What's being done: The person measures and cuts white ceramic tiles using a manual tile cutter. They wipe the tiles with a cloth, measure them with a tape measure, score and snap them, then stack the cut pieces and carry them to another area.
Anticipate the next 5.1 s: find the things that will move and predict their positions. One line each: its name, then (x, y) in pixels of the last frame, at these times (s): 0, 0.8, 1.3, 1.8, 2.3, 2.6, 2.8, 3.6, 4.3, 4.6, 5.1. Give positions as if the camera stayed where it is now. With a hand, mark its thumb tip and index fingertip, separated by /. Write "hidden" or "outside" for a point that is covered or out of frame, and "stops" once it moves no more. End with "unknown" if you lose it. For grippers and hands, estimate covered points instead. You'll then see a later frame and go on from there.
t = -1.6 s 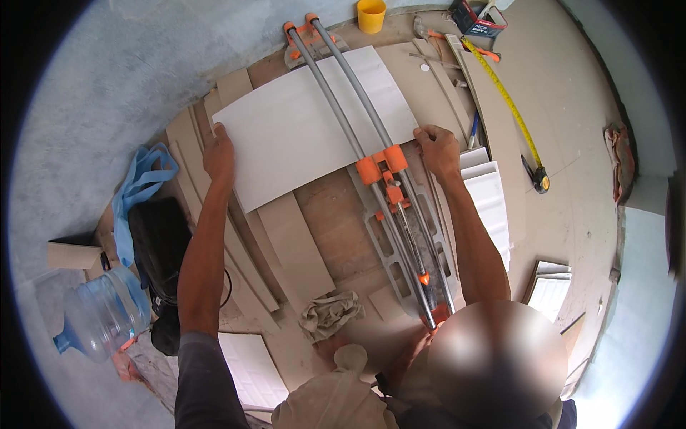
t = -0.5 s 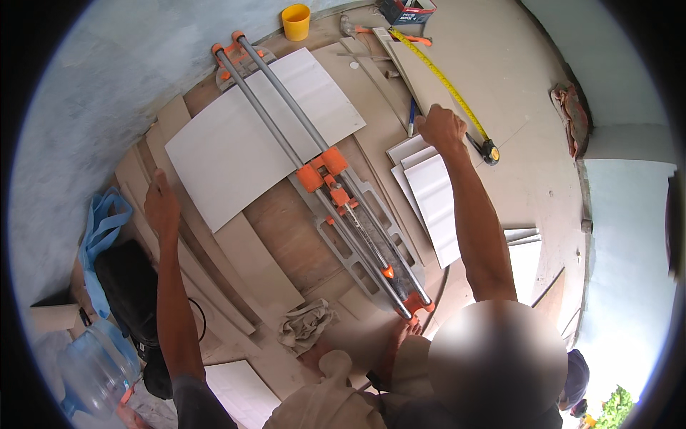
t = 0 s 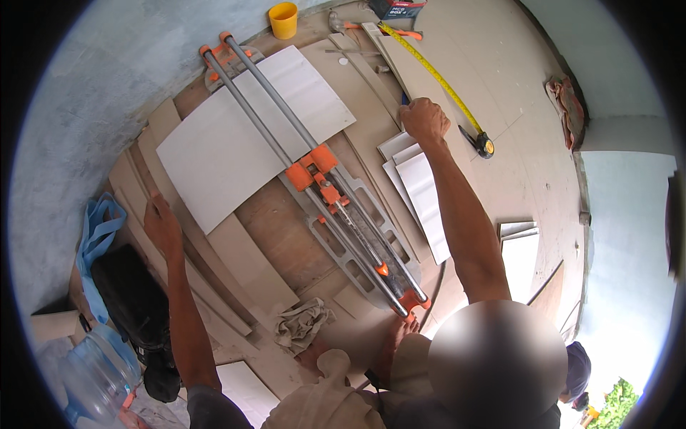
black and yellow tape measure: (485, 145) (482, 143) (476, 113) (395, 102) (371, 112) (375, 113) (377, 118) (379, 120) (374, 116) stops
blue marker pen: (405, 102) (482, 138) (474, 106) (393, 97) (367, 108) (368, 110) (370, 115) (373, 120) (370, 117) (373, 102) (370, 145)
left hand: (154, 192)/(164, 208) (153, 210)/(160, 225) (170, 201)/(169, 206) (199, 215)/(198, 205) (203, 232)/(205, 231) (206, 232)/(205, 232) stops
right hand: (406, 109)/(413, 115) (476, 152)/(487, 136) (485, 127)/(478, 99) (416, 112)/(394, 87) (393, 122)/(372, 98) (395, 125)/(375, 99) (396, 129)/(378, 103) (391, 136)/(379, 106) (388, 128)/(376, 97) (397, 111)/(394, 102) (371, 146)/(377, 138)

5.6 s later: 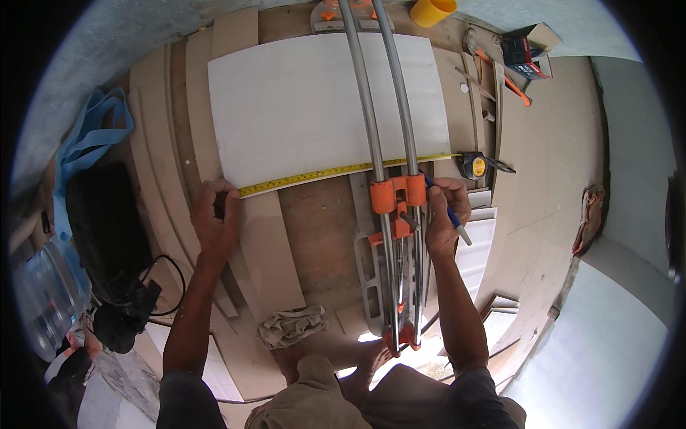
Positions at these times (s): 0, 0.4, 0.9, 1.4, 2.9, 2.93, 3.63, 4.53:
black and yellow tape measure: (473, 165) (473, 165) (473, 165) (473, 165) (462, 101) (461, 97) (448, 61) (447, 50)
blue marker pen: (450, 213) (453, 208) (453, 201) (452, 200) (467, 115) (466, 110) (450, 73) (448, 56)
left hand: (232, 192)/(230, 189) (233, 193)/(228, 190) (232, 192)/(229, 189) (232, 192)/(228, 189) (207, 81)/(206, 79) (208, 75)/(206, 74) (213, 58)/(213, 57) (216, 57)/(214, 55)
right hand: (435, 186)/(435, 184) (430, 182)/(428, 181) (427, 179)/(425, 176) (425, 177)/(424, 174) (461, 111)/(459, 87) (460, 106)/(458, 82) (444, 69)/(445, 49) (446, 52)/(444, 36)

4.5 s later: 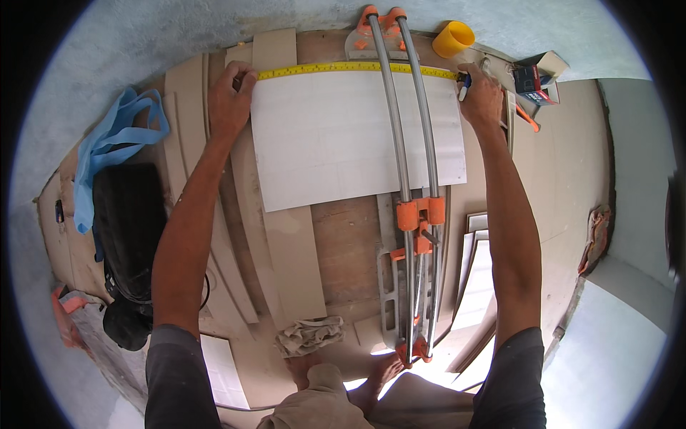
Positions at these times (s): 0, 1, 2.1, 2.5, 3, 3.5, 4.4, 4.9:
blue marker pen: (465, 86) (463, 83) (451, 94) (449, 94) (448, 90) (449, 90) (479, 97) (480, 93)
right hand: (463, 82)/(462, 66) (461, 80)/(458, 62) (425, 79)/(426, 77) (425, 81)/(427, 80) (424, 78)/(425, 77) (426, 76)/(424, 75) (469, 92)/(471, 69) (470, 98)/(475, 70)

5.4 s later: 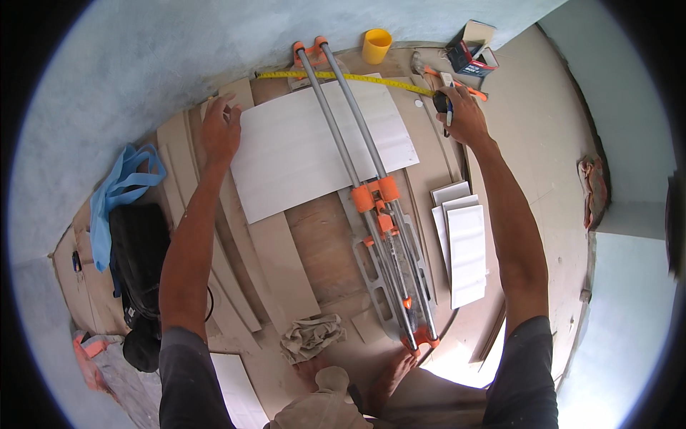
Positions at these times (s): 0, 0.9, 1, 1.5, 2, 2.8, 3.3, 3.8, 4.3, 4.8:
black and yellow tape measure: (442, 102) (512, 293) (477, 323) (434, 369) (435, 348) (433, 134) stops
blue marker pen: (449, 112) (527, 298) (493, 328) (433, 360) (453, 345) (429, 143) (461, 109) (372, 240) (408, 240) (403, 229)
left hand: (238, 107)/(233, 96) (377, 214)/(386, 184) (366, 230)/(389, 197) (314, 262)/(341, 266) (426, 334)/(428, 304) (314, 275)/(309, 259) (303, 269)/(299, 255) (354, 223)/(357, 227) (318, 224)/(325, 231) (345, 242)/(352, 241)
right hand: (442, 116)/(443, 89) (501, 311)/(512, 279) (470, 343)/(481, 309) (416, 365)/(415, 349) (429, 349)/(428, 327) (428, 143)/(427, 127) (459, 126)/(460, 125) (383, 264)/(395, 266) (405, 250)/(402, 249) (416, 234)/(407, 230)

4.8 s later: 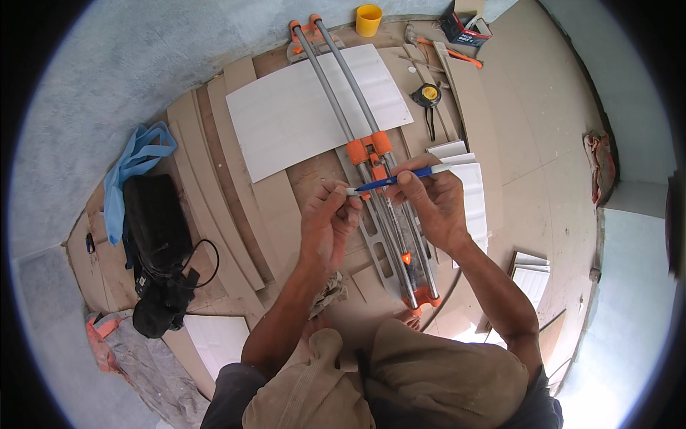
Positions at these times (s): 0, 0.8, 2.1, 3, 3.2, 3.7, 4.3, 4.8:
large white ceramic tile: (317, 108) (317, 108) (317, 108) (313, 110) stops
blue marker pen: (397, 179) (368, 204) (410, 77) stops
left hand: (338, 188)/(345, 187) (334, 192)/(337, 192) (237, 138)/(232, 145) (237, 133)/(231, 146) (233, 135)/(226, 149) (232, 137)/(220, 148) stops
right hand: (401, 173)/(395, 173) (388, 211)/(378, 200) (410, 122)/(411, 120) (396, 123)/(395, 137) (390, 124)/(387, 137) (386, 123)/(385, 139) (396, 123)/(391, 135) (396, 125)/(391, 136)

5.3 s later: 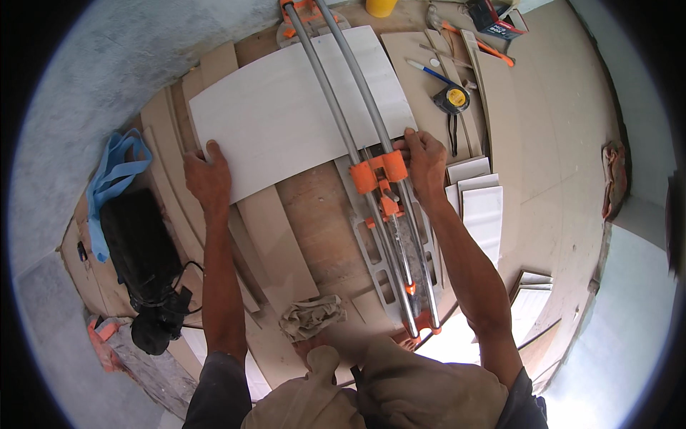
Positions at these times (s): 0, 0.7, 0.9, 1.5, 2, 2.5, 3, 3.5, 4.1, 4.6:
left hand: (213, 141)/(201, 155) (214, 141)/(201, 155) (213, 142)/(202, 156) (231, 146)/(201, 144) (300, 171)/(280, 138) (303, 170)/(294, 135) stops
right hand: (410, 130)/(403, 143) (410, 128)/(404, 141) (410, 128)/(404, 141) (410, 128)/(402, 141) (410, 129)/(401, 140) (447, 284)/(449, 280) (431, 325)/(444, 313) (417, 329)/(424, 311) (412, 294)/(414, 289) (415, 299)/(420, 289)

